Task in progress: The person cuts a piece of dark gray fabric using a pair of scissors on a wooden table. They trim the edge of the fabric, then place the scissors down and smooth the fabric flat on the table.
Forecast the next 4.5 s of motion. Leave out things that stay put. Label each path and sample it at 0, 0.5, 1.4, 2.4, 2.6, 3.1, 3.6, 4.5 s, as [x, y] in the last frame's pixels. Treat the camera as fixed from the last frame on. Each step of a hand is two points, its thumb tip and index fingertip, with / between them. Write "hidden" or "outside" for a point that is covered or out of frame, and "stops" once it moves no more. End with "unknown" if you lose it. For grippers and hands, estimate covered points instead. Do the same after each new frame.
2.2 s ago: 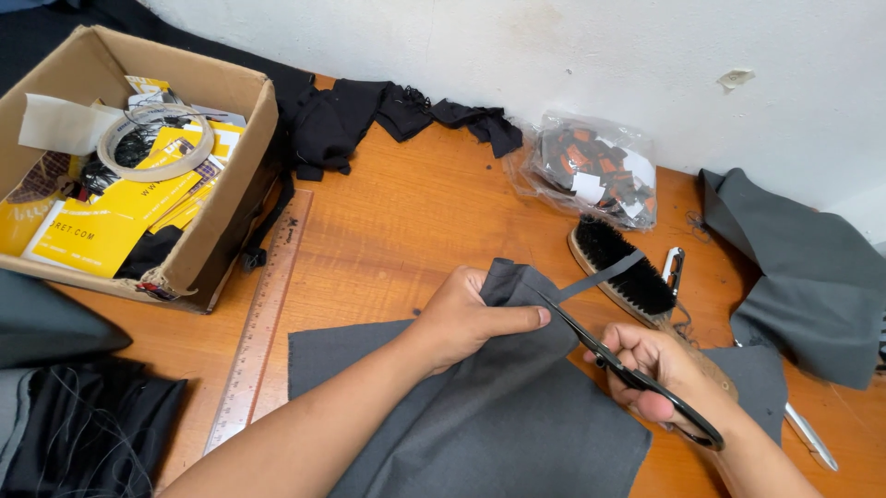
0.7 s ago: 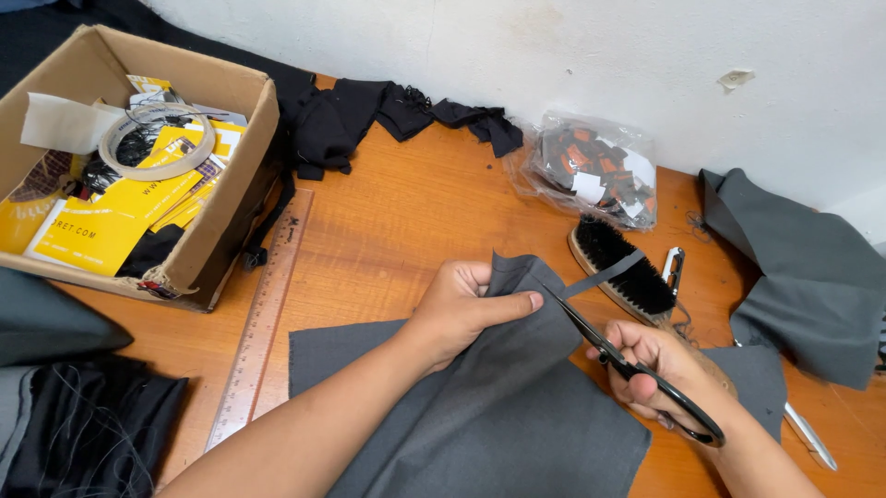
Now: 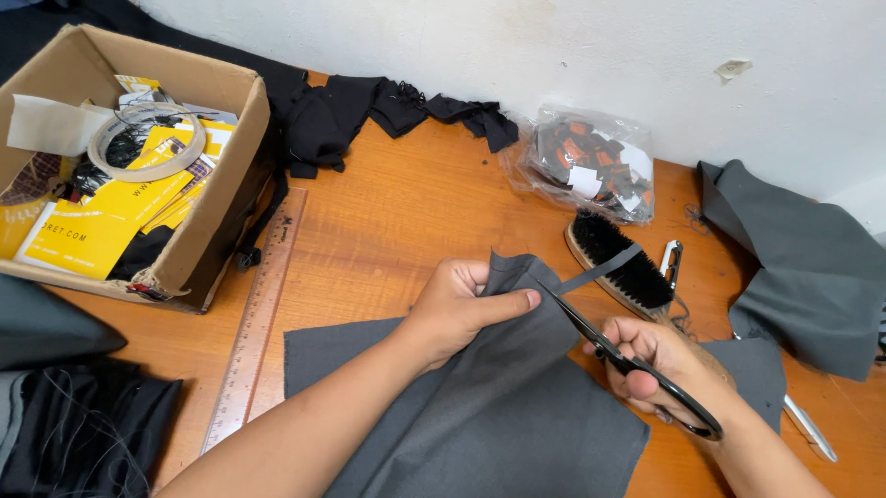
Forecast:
left hand: [536, 296]/[513, 311] [540, 305]/[541, 309] [543, 306]/[542, 313] [538, 305]/[524, 294] [539, 306]/[527, 294] [541, 308]/[529, 296] [543, 305]/[532, 296] [541, 299]/[532, 288]
right hand: [638, 383]/[595, 358] [667, 395]/[597, 364] [615, 386]/[596, 362] [642, 382]/[594, 362] [645, 388]/[590, 361] [638, 395]/[599, 367] [645, 394]/[604, 367] [636, 365]/[604, 364]

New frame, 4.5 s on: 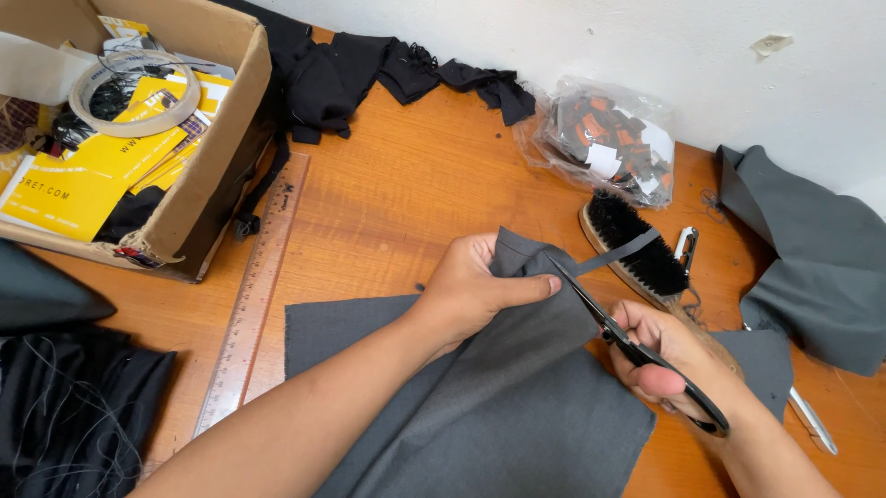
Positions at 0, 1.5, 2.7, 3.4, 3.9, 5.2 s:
left hand: [559, 282]/[550, 270] [564, 292]/[559, 286] [568, 303]/[561, 295] [571, 302]/[566, 295] [545, 271]/[549, 274] [551, 283]/[555, 282]
right hand: [657, 355]/[616, 351] [671, 368]/[624, 357] [656, 367]/[622, 353] [652, 364]/[624, 356] [651, 359]/[617, 360] [701, 375]/[623, 365]

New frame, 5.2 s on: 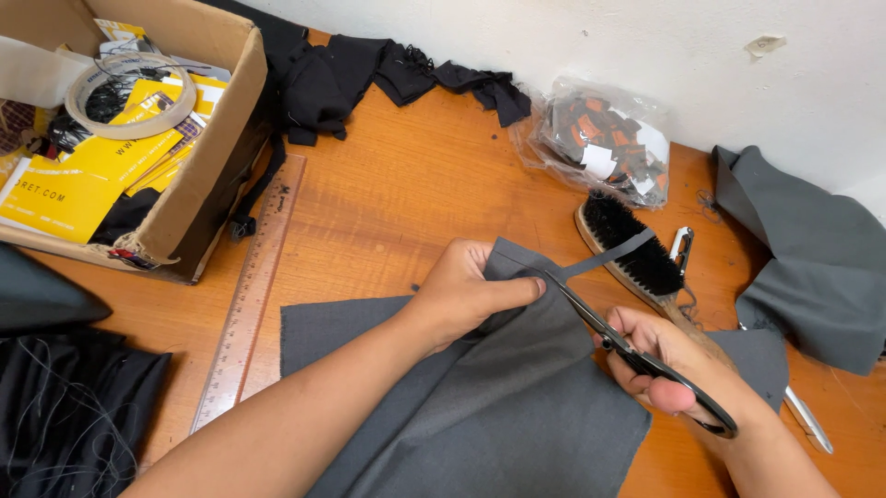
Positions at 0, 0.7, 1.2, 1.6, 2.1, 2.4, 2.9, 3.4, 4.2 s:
left hand: [545, 283]/[549, 282] [553, 299]/[558, 288] [551, 297]/[556, 287] [557, 301]/[562, 285] [556, 301]/[560, 291] [560, 306]/[566, 292] [562, 311]/[564, 302] [565, 315]/[567, 309] [540, 277]/[544, 288]
right hand: [693, 374]/[617, 365] [687, 389]/[626, 364] [648, 373]/[616, 360] [667, 381]/[617, 363] [659, 377]/[621, 364] [615, 342]/[615, 366] [688, 395]/[609, 362] [687, 398]/[606, 362] [648, 365]/[602, 357]

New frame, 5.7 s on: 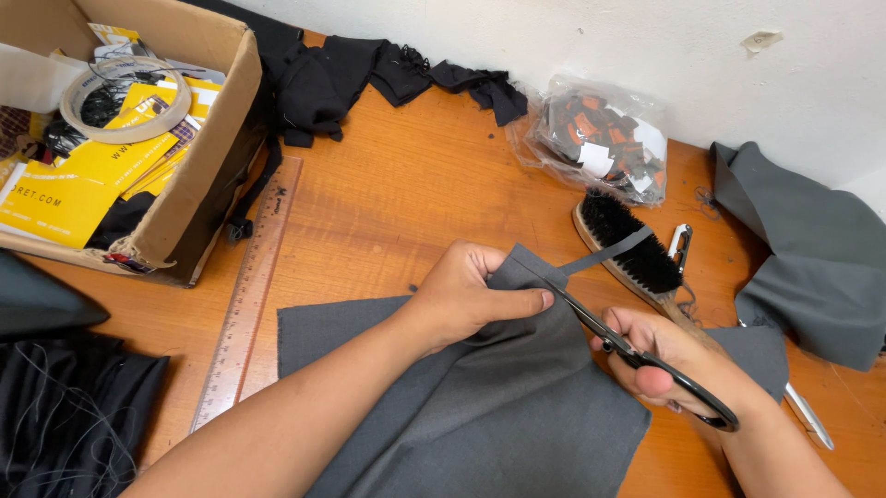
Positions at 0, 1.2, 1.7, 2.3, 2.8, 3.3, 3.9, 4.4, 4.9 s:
left hand: [552, 298]/[551, 297] [558, 306]/[563, 301] [559, 308]/[565, 296] [543, 294]/[547, 309] [558, 305]/[543, 320] [555, 305]/[532, 324] [559, 307]/[532, 326] [563, 310]/[548, 328] [564, 314]/[548, 330]
right hand: [678, 370]/[606, 360] [695, 394]/[597, 362] [696, 398]/[599, 362] [669, 373]/[602, 359] [705, 391]/[602, 360] [677, 376]/[604, 360] [605, 362]/[607, 359] [692, 391]/[602, 363] [701, 405]/[600, 362]

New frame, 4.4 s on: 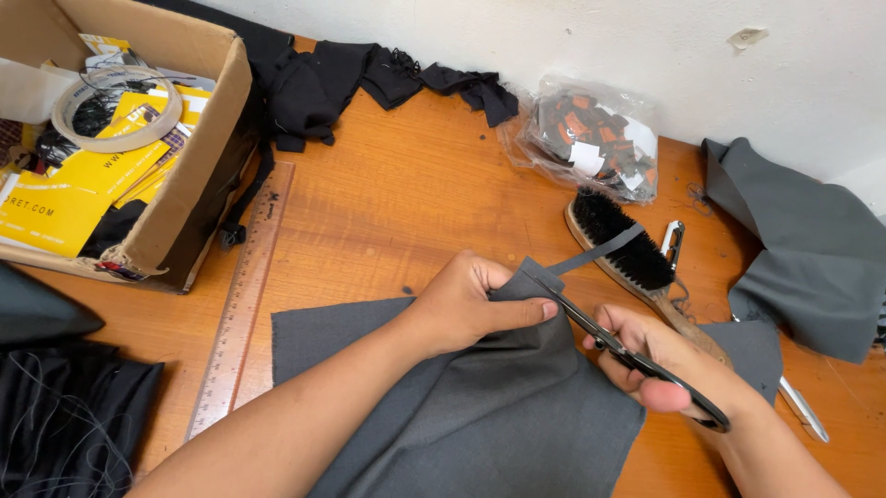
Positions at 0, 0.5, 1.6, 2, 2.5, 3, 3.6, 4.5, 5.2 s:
left hand: [553, 308]/[538, 326] [554, 312]/[538, 329] [557, 322]/[551, 331] [556, 320]/[550, 331] [545, 297]/[553, 293] [549, 299]/[548, 309] [548, 301]/[552, 306] [550, 303]/[546, 321] [552, 297]/[513, 323]
right hand: [679, 386]/[594, 360] [688, 400]/[592, 360] [698, 389]/[591, 362] [673, 376]/[598, 360] [627, 351]/[595, 354] [608, 348]/[589, 355] [681, 379]/[590, 358] [688, 387]/[593, 359] [652, 358]/[595, 357]

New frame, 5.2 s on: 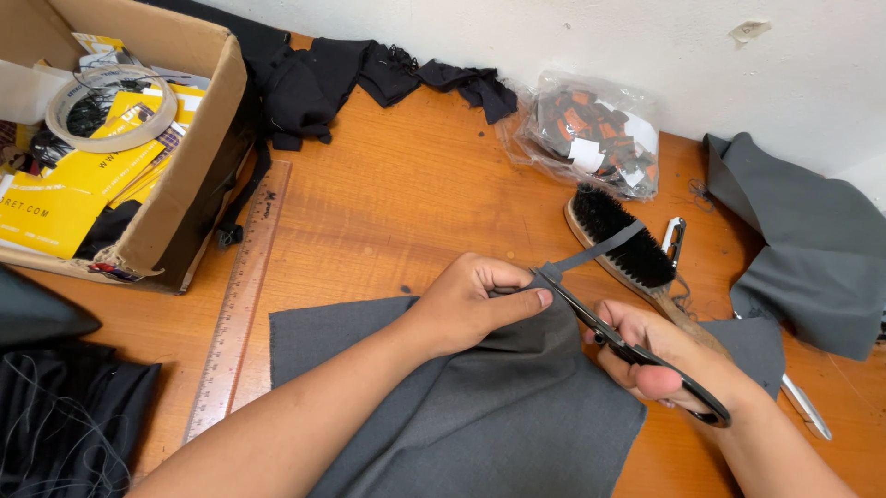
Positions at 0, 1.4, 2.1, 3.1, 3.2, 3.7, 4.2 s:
left hand: [550, 295]/[511, 321] [554, 306]/[494, 319] [554, 299]/[528, 328] [556, 301]/[509, 322] [555, 301]/[520, 327] [550, 290]/[505, 313] [554, 291]/[501, 310]
right hand: [651, 356]/[594, 355] [682, 389]/[591, 356] [692, 379]/[593, 355] [696, 384]/[600, 355] [696, 384]/[599, 356] [693, 383]/[594, 351] [680, 362]/[603, 357]

